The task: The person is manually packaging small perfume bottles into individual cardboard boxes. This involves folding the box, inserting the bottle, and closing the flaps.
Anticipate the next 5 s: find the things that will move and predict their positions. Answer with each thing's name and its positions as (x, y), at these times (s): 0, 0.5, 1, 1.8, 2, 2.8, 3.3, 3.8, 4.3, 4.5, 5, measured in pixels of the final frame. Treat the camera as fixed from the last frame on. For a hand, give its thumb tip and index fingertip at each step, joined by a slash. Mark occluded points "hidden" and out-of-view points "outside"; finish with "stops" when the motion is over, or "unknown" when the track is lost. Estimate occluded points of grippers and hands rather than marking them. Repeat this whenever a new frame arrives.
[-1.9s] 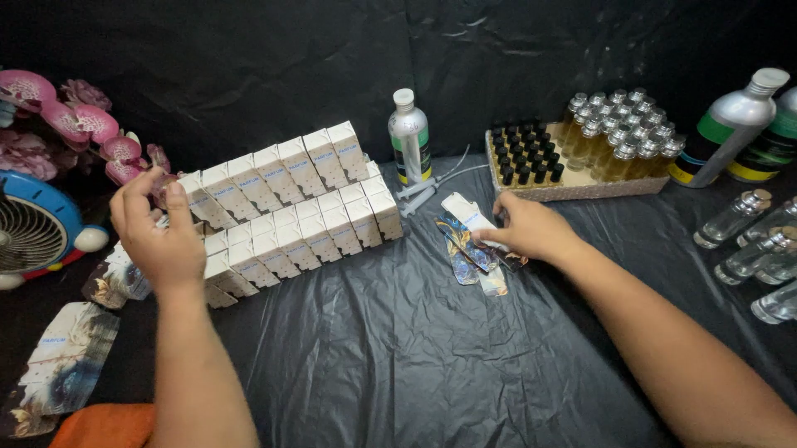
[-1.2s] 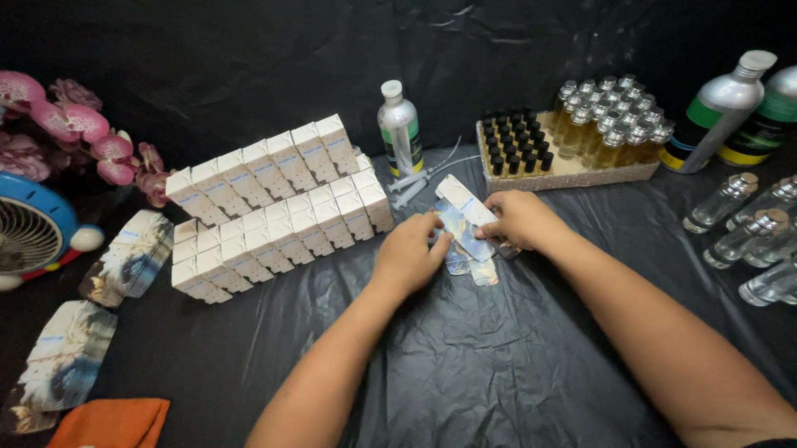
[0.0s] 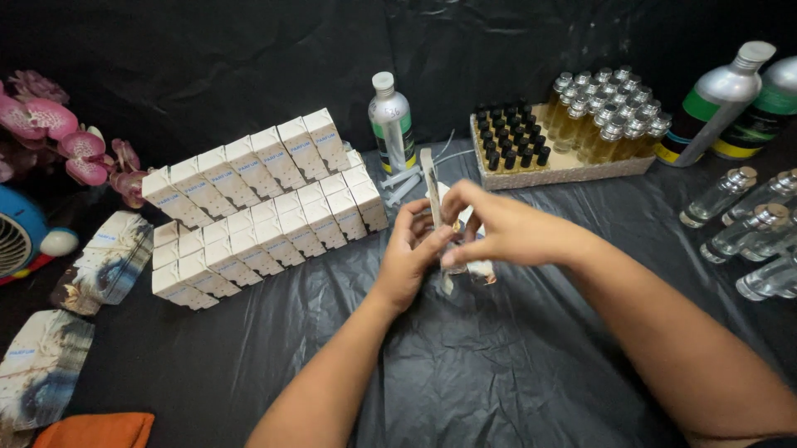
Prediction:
white and blue patterned perfume box: (437, 220) (438, 234) (441, 247) (449, 221) (449, 210) (450, 201) (412, 194) (410, 201) (447, 218) (452, 227) (453, 233)
left hand: (443, 228)/(432, 204) (434, 238)/(456, 217) (439, 247)/(467, 231) (465, 241)/(454, 237) (460, 230)/(453, 233) (408, 209)/(433, 215) (453, 229)/(397, 184) (440, 225)/(405, 185) (458, 243)/(415, 178) (460, 248)/(425, 182) (460, 251)/(436, 190)
right hand: (444, 261)/(443, 214) (447, 224)/(446, 188) (445, 229)/(450, 193) (449, 225)/(447, 170) (445, 224)/(449, 205) (476, 162)/(478, 163) (454, 184)/(448, 192) (445, 191)/(439, 211) (449, 197)/(448, 157) (450, 201)/(438, 181) (450, 211)/(442, 197)

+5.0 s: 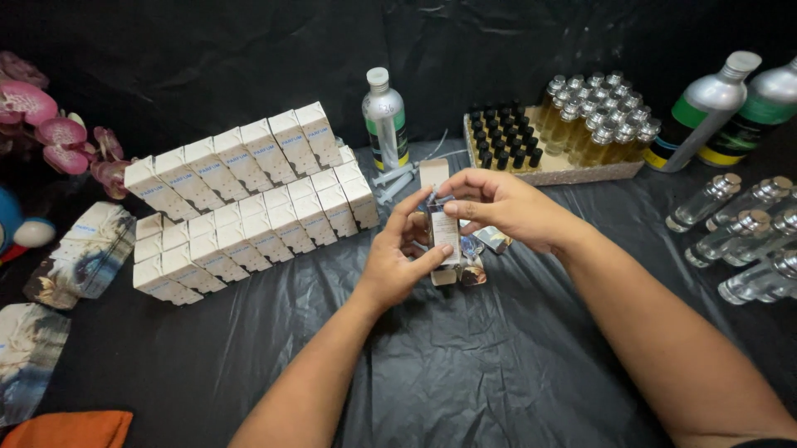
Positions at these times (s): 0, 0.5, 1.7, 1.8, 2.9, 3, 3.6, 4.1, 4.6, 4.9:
white and blue patterned perfume box: (445, 231) (444, 234) (451, 244) (455, 247) (458, 250) (456, 248) (449, 243) (448, 245) (418, 214) (438, 210)
left hand: (452, 250)/(428, 188) (451, 251)/(432, 191) (458, 260)/(446, 205) (460, 262)/(450, 205) (463, 265)/(452, 207) (459, 261)/(443, 204) (453, 252)/(425, 204) (448, 247)/(422, 189) (409, 213)/(382, 189) (437, 235)/(405, 214)
right hand: (442, 209)/(435, 195) (443, 212)/(438, 195) (456, 177)/(455, 159) (467, 160)/(454, 162) (462, 184)/(447, 175) (462, 184)/(445, 180) (451, 199)/(441, 190) (449, 217)/(436, 202) (462, 234)/(436, 189) (465, 200)/(450, 171)

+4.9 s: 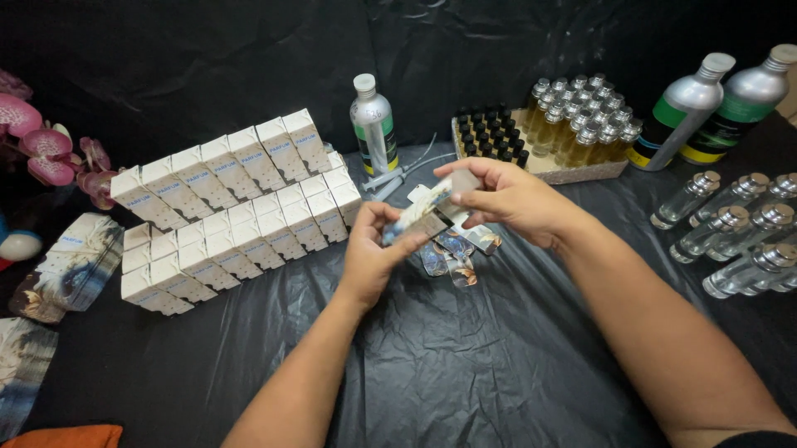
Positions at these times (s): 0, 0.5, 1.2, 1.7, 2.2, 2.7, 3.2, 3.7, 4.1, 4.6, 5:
white and blue patterned perfume box: (426, 213) (434, 227) (430, 231) (426, 229) (433, 235) (433, 242) (426, 236) (421, 236) (424, 238) (440, 247) (443, 251)
small perfume bottle with black cap: (521, 162) (522, 163) (523, 165) (486, 142) (438, 200) (432, 215) hidden hidden hidden hidden hidden
left hand: (425, 238)/(393, 218) (447, 252)/(431, 222) (443, 251)/(427, 226) (437, 246)/(417, 214) (441, 254)/(421, 213) (439, 251)/(424, 221) (432, 244)/(417, 216) (426, 237)/(397, 184) (432, 240)/(420, 200) (443, 252)/(435, 214) (448, 255)/(441, 215)
right hand: (451, 202)/(436, 174) (464, 173)/(458, 155) (520, 165)/(529, 153) (495, 128)/(499, 114) (445, 186)/(448, 174) (429, 202)/(429, 191) (426, 208)/(426, 186) (425, 219)/(423, 198) (433, 219)/(429, 202) (432, 184)/(432, 182) (433, 191)/(435, 181)

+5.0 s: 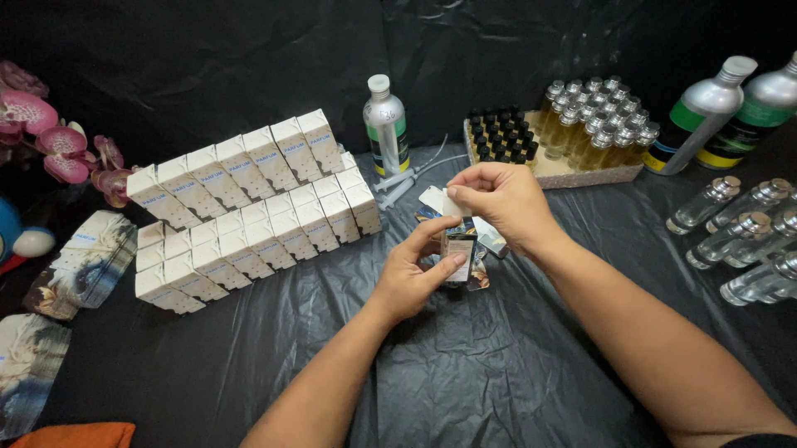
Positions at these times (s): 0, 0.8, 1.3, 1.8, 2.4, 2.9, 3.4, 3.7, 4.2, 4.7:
white and blue patterned perfume box: (457, 253) (448, 243) (441, 242) (431, 222) (435, 220) (431, 221) (434, 220) (378, 177) (51, 198) (123, 209)
left hand: (462, 257)/(456, 217) (455, 249)/(439, 207) (444, 240)/(423, 208) (434, 229)/(405, 201) (421, 220)/(421, 203) (435, 225)/(416, 184) (440, 230)/(421, 192) (387, 202)/(353, 159) (59, 210)/outside (125, 220)/(87, 191)
right hand: (448, 192)/(450, 183) (456, 190)/(445, 181) (449, 206)/(435, 196) (438, 215)/(430, 192) (441, 201)/(434, 176) (443, 202)/(428, 173) (475, 189)/(479, 197) (476, 189)/(481, 201) (477, 187)/(487, 206) (478, 186)/(490, 208)

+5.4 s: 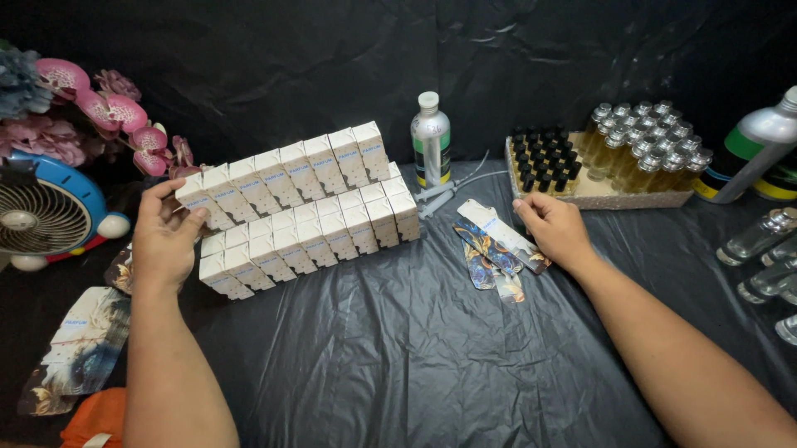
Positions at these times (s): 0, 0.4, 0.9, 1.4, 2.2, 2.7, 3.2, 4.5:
left hand: (200, 212)/(183, 185) (203, 214)/(184, 185) (200, 207)/(181, 179) (233, 188)/(222, 162) (237, 185)/(210, 160) (264, 192)/(265, 183) (485, 247)/(473, 241) (476, 222)/(485, 213)
right hand: (518, 203)/(525, 222) (518, 203)/(522, 220) (517, 203)/(521, 220) (518, 203)/(522, 220) (517, 204)/(519, 216) (495, 227)/(510, 216) (507, 244)/(517, 222) (478, 263)/(475, 216)

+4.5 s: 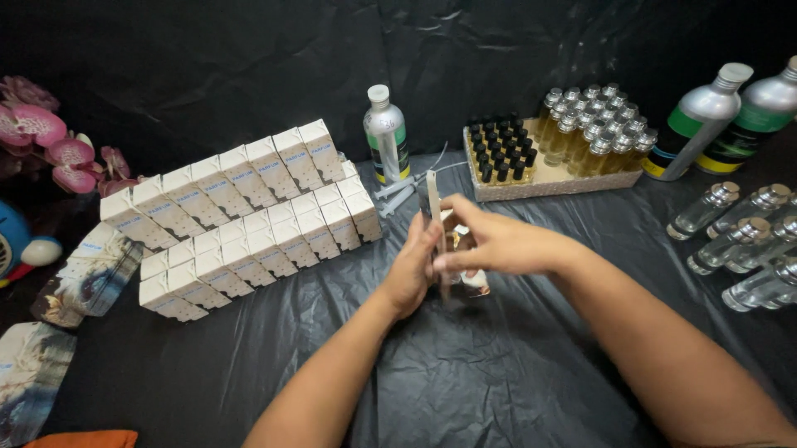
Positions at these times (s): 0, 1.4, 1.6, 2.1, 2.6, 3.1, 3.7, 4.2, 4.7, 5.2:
white and blue patterned perfume box: (440, 236) (455, 221) (441, 215) (447, 224) (455, 229) (438, 205) (423, 207) (429, 208) (433, 211) (436, 219)
left hand: (433, 223)/(443, 211) (459, 254)/(455, 255) (456, 238)/(451, 244) (465, 250)/(457, 252) (471, 258)/(462, 260) (440, 237)/(408, 206) (444, 234)/(403, 192) (442, 232)/(409, 191) (433, 232)/(410, 193) (440, 242)/(407, 182)
right hand: (437, 267)/(432, 217) (461, 208)/(467, 200) (447, 232)/(450, 202) (441, 237)/(445, 232) (460, 212)/(457, 205) (473, 179)/(472, 186) (443, 214)/(439, 226) (449, 215)/(439, 197) (443, 212)/(442, 173) (442, 224)/(440, 168)

